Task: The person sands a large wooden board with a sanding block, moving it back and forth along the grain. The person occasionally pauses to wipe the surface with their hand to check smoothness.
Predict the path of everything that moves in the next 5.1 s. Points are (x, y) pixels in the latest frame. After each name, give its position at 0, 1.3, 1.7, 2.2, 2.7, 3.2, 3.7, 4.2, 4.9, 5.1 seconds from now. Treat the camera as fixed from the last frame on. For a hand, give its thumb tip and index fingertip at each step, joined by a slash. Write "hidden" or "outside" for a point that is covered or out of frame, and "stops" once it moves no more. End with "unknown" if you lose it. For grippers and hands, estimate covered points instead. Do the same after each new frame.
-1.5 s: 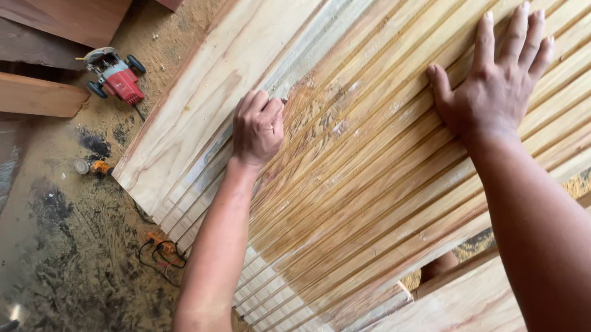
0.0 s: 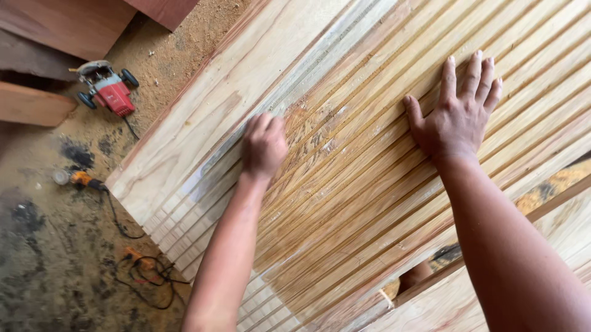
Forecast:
small dark brown sanding block: (282, 121) (276, 122) (277, 117) (272, 124) (267, 134) (281, 121) (286, 125) (287, 138) (288, 155) hidden
left hand: (271, 126)/(277, 133) (270, 123)/(272, 127) (269, 123)/(273, 125) (265, 133)/(266, 135) (273, 126)/(271, 131) (280, 126)/(276, 125) (286, 132)/(284, 130) (282, 123)/(286, 127) (289, 156)/(289, 159) (316, 125)/(324, 125)

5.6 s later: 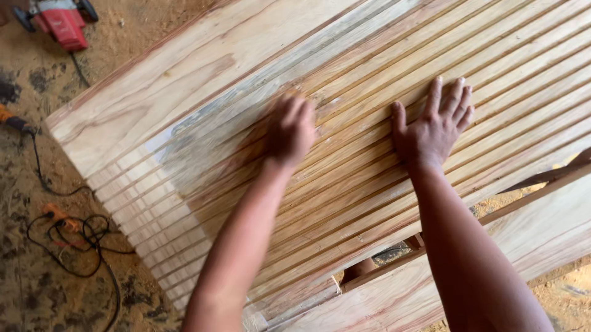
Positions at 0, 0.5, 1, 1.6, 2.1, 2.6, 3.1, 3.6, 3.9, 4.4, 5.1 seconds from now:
small dark brown sanding block: hidden hidden (274, 134) (271, 131) (347, 192) (345, 192) (352, 199) (421, 153) (350, 153) (420, 103) (368, 131)
left hand: (306, 110)/(310, 113) (285, 123)/(292, 123) (266, 134)/(261, 131) (268, 131)/(267, 128) (346, 194)/(342, 191) (344, 198)/(340, 196) (353, 197)/(351, 198) (418, 156)/(415, 156) (351, 153)/(352, 150) (411, 104)/(412, 106) (322, 173)/(284, 168)
right hand: (396, 102)/(443, 78) (396, 105)/(442, 80) (397, 105)/(442, 79) (400, 103)/(447, 78) (411, 149)/(440, 109) (555, 199)/outside (545, 195)/outside (545, 193)/outside (544, 196)/outside (543, 193)/(590, 196) (525, 187)/(558, 180)

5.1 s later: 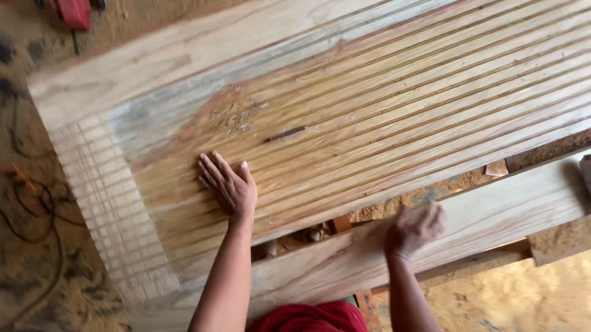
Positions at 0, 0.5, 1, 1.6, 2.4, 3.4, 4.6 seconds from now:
small dark brown sanding block: (286, 134) (279, 129) (420, 84) (347, 114) (302, 135) (349, 127) (329, 131)
right hand: (399, 197)/(425, 195) (280, 142)/(272, 134) (412, 93)/(409, 88) (343, 120)/(340, 111) (306, 140)/(296, 131) (343, 125)/(336, 125) (319, 133)/(314, 127)

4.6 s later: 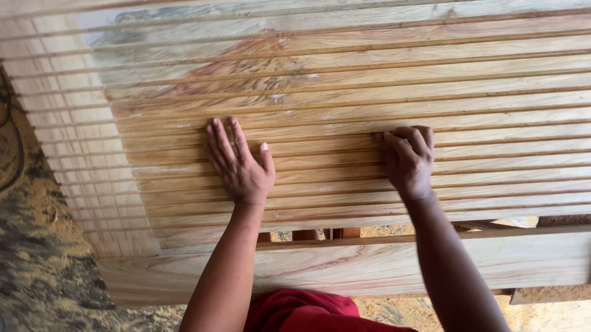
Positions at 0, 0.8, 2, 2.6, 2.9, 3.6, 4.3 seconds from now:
small dark brown sanding block: (383, 137) (330, 136) (483, 127) (491, 135) (472, 130) (524, 119) hidden
left hand: (262, 143)/(229, 118) (262, 142)/(231, 116) (262, 142)/(230, 117) (469, 159)/(489, 135) (467, 143)/(478, 125) (517, 120)/(518, 115) (582, 109)/(575, 112)
right hand: (371, 138)/(371, 131) (347, 155)/(340, 139) (483, 142)/(496, 131) (502, 211)/(534, 214) stops

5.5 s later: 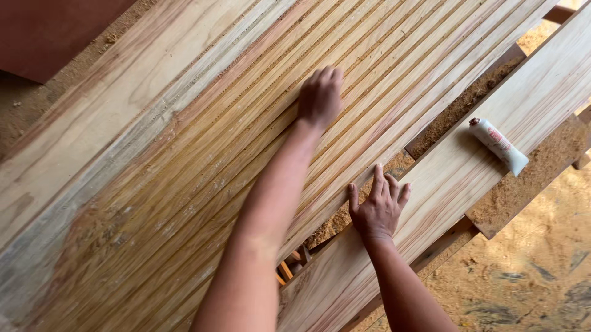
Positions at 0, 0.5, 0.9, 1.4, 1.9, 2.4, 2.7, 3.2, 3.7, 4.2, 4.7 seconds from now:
small dark brown sanding block: hidden (274, 139) (261, 136) (327, 269) outside (404, 284) (387, 195) (332, 90) (319, 94) (322, 98) (295, 121)
left hand: (329, 85)/(334, 82) (270, 139)/(268, 140) (260, 140)/(258, 133) (328, 273)/(325, 272) outside (376, 298)/(374, 291) (339, 228)/(328, 223) (348, 177)/(321, 175) (334, 170)/(319, 173) (288, 136)/(274, 137) (260, 161)/(256, 160)
right hand: (351, 185)/(381, 165) (351, 184)/(380, 166) (351, 183)/(381, 164) (351, 186)/(377, 166) outside (406, 286)/(401, 279) (390, 195)/(390, 192) (331, 90)/(334, 85) (319, 92)/(318, 90) (323, 96)/(321, 95) (302, 126)/(298, 124)

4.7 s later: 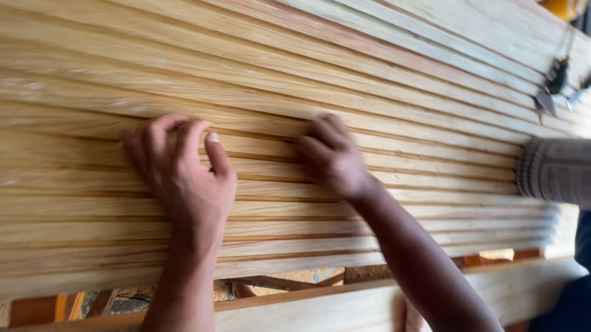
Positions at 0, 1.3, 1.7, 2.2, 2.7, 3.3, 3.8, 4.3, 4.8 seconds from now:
small dark brown sanding block: (297, 142) (202, 130) (336, 131) (321, 27) (330, 25) (300, 21) (291, 17) (315, 25) (305, 9)
left hand: (210, 138)/(208, 132) (94, 140)/(62, 116) (144, 124)/(113, 95) (237, 94)/(216, 69) (260, 65)/(242, 42) (258, 64)/(243, 43) (253, 67)/(241, 41) (255, 62)/(240, 35) (251, 60)/(236, 29)
right hand: (296, 154)/(298, 148) (215, 129)/(213, 133) (334, 111)/(337, 122) (329, 30)/(326, 31) (330, 25)/(334, 27) (303, 15)/(310, 21) (304, 23)/(311, 29) (304, 12)/(309, 16) (299, 5)/(304, 10)

